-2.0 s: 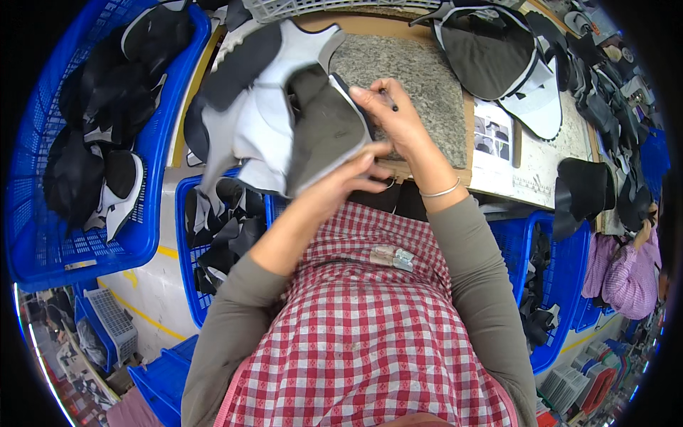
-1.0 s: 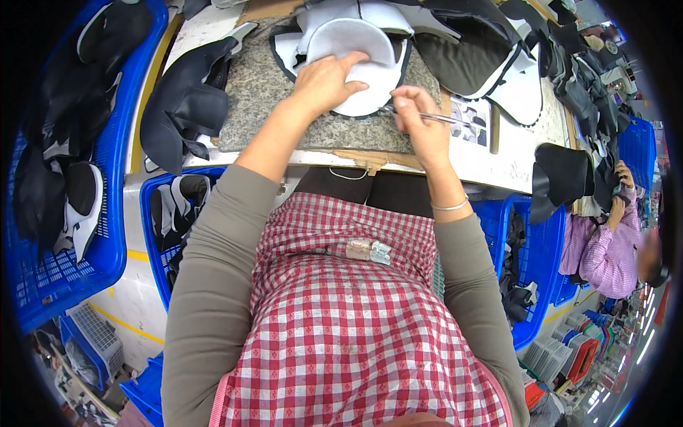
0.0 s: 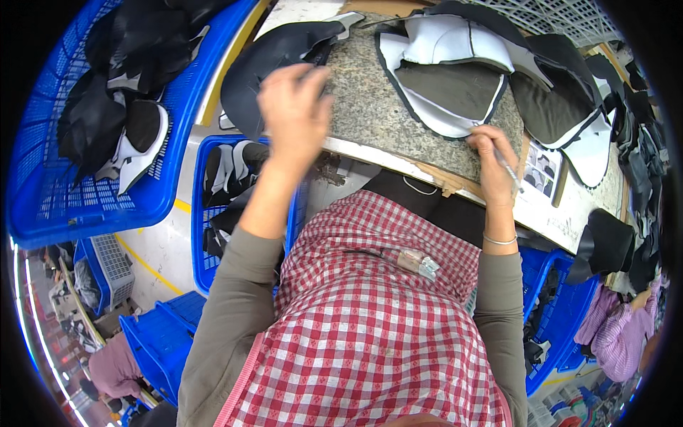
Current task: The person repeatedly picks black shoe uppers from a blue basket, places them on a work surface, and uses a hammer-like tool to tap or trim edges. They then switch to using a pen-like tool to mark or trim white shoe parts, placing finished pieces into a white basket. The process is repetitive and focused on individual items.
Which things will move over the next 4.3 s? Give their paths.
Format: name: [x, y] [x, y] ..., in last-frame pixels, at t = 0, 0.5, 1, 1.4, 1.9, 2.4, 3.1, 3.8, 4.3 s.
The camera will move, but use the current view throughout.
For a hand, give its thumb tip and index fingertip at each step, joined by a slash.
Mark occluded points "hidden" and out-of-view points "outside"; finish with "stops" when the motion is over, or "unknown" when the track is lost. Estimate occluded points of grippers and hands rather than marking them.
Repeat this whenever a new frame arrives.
pen: [504, 163] [462, 157] [507, 177] [448, 133] [443, 132] [440, 132] [525, 161] [635, 148] [488, 175]
black shoe upper with lining: [454, 69] [456, 63] [467, 78] [467, 78] [467, 78] [467, 78] [467, 78] [588, 71] [602, 135]
black shoe upper with lining: [267, 64] [269, 56] [353, 73] [350, 77] [350, 79] [351, 76] [365, 80] [477, 14] [530, 74]
left hand: [327, 101]/[329, 74] [225, 37]/[214, 37] [332, 125]/[362, 103] [375, 110]/[377, 95] [372, 109]/[376, 95] [374, 111]/[376, 97] [346, 102]/[324, 66] outside outside
right hand: [475, 135]/[474, 126] [438, 138]/[443, 121] [476, 145]/[472, 138] [407, 122]/[421, 129] [404, 124]/[418, 132] [404, 122]/[417, 129] [504, 119]/[502, 114] [627, 99]/[642, 110] [486, 148]/[491, 149]

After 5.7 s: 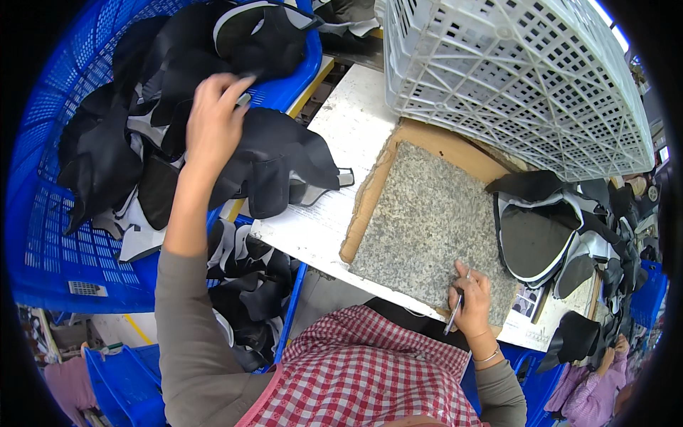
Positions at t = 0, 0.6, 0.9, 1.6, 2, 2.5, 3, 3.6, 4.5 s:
pen: [456, 309] [456, 312] [454, 308] [489, 300] [508, 294] [498, 292] hidden hidden [547, 298]
black shoe upper with lining: [275, 160] [275, 160] [275, 160] [275, 160] [275, 160] [275, 160] [275, 160] [281, 124] [366, 196]
black shoe upper with lining: [347, 16] [348, 14] [346, 6] [451, 298] [446, 220] [452, 223] [547, 208] [568, 226] [554, 255]
left hand: [242, 113]/[252, 88] [338, 33]/[336, 35] outside [408, 258]/[438, 260] [415, 267]/[441, 244] [440, 239]/[435, 234] [404, 218]/[414, 181] [250, 104]/[243, 91] [415, 292]/[420, 249]
right hand: [453, 290]/[458, 284] [453, 298]/[456, 290] [453, 292]/[457, 285] [498, 259]/[487, 237] [511, 270]/[496, 260] [499, 260]/[494, 255] [596, 237]/[603, 231] [551, 230]/[568, 217] [544, 278]/[550, 271]

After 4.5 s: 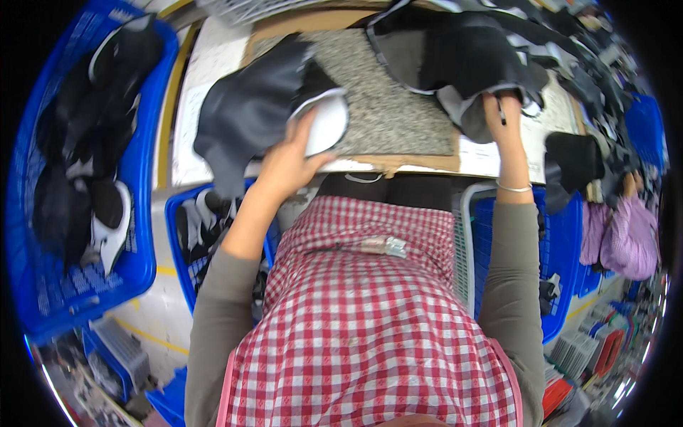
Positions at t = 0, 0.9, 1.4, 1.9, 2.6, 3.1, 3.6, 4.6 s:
pen: [501, 110] [576, 61] [513, 97] [499, 168] [445, 166] [389, 163] [394, 173] [382, 132]
black shoe upper with lining: [267, 107] [480, 60] stops
black shoe upper with lining: [480, 62] [508, 41] [528, 82] [546, 105] stops
left hand: [331, 158]/[312, 115] [515, 48]/[517, 40] [461, 143]/[484, 138] [442, 92]/[463, 84] [185, 150]/[178, 134] unknown
right hand: [481, 87]/[486, 80] [559, 32]/[547, 25] [510, 72]/[521, 72] [504, 137]/[501, 129] [425, 131]/[423, 126] [377, 126]/[380, 117] [376, 120]/[381, 112] [343, 129]/[357, 133]

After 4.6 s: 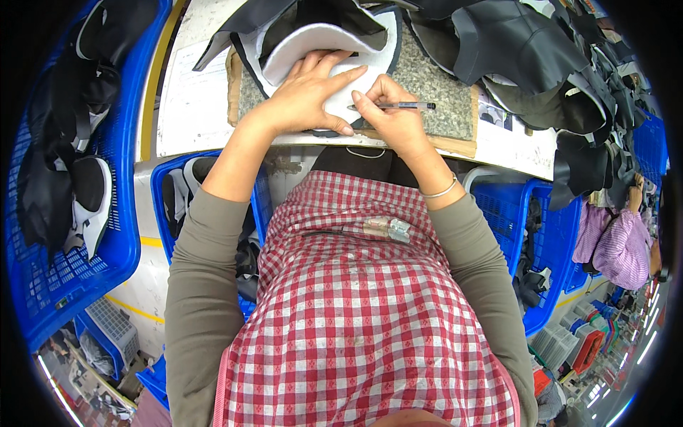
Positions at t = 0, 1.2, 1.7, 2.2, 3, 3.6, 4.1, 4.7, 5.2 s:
pen: [397, 106] [466, 149] [454, 126] [424, 131] [422, 100] [375, 89] [429, 109] [423, 103] [438, 99]
black shoe upper with lining: [315, 59] [329, 2] [547, 6] stops
black shoe upper with lining: [112, 27] [112, 27] [112, 27] [125, 18] outside [334, 38] [328, 33] [329, 40] [345, 32]
right hand: [352, 98]/[368, 104] [433, 127]/[439, 136] [419, 99]/[417, 99] [398, 105]/[402, 108] [405, 72]/[395, 71] [367, 78]/[370, 72] [397, 90]/[395, 84] [383, 92]/[400, 103] [406, 81]/[416, 93]

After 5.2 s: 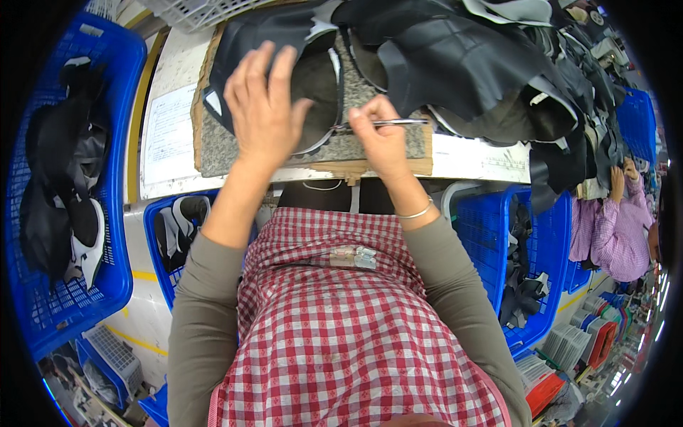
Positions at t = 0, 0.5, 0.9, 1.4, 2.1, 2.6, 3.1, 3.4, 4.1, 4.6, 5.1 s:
pen: [384, 123] [367, 126] [385, 128] [367, 142] [361, 146] [396, 141] [368, 126] [359, 128] [369, 125] [372, 128] [381, 127]
black shoe upper with lining: [283, 75] outside [489, 8] stops
black shoe upper with lining: hidden hidden hidden [66, 140] [91, 78] [274, 85] [282, 89] [283, 92] [284, 79] outside [355, 25]
right hand: [349, 111]/[361, 121] [334, 121]/[344, 127] [346, 116]/[346, 122] [337, 127]/[329, 131] [336, 139]/[329, 142] [351, 125]/[363, 124] [329, 121]/[345, 127] [322, 124]/[339, 131] [330, 121]/[345, 128] [334, 123]/[347, 130] [343, 119]/[343, 124]

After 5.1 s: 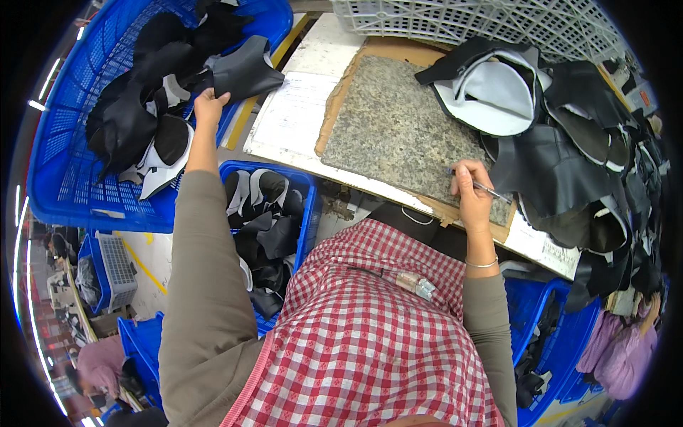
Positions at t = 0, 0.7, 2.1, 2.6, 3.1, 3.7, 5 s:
pen: [482, 187] [476, 156] [477, 186] [468, 184] [473, 187] [459, 183] [451, 122]
black shoe upper with lining: [243, 69] [411, 113] [399, 113] [490, 61] [584, 108] stops
black shoe upper with lining: [122, 128] [122, 128] [122, 128] [122, 128] [122, 128] [133, 96] [448, 103]
left hand: [232, 92]/[223, 90] [414, 32]/[406, 17] [405, 115]/[410, 92] outside [197, 85]/[167, 66] [125, 115]/[107, 113] [384, 156]/[424, 132]
right hand: [457, 168]/[454, 171] [447, 146]/[460, 141] [443, 166]/[451, 177] [430, 175]/[438, 182] [442, 172]/[451, 183] [435, 164]/[423, 166] [443, 121]/[455, 123]

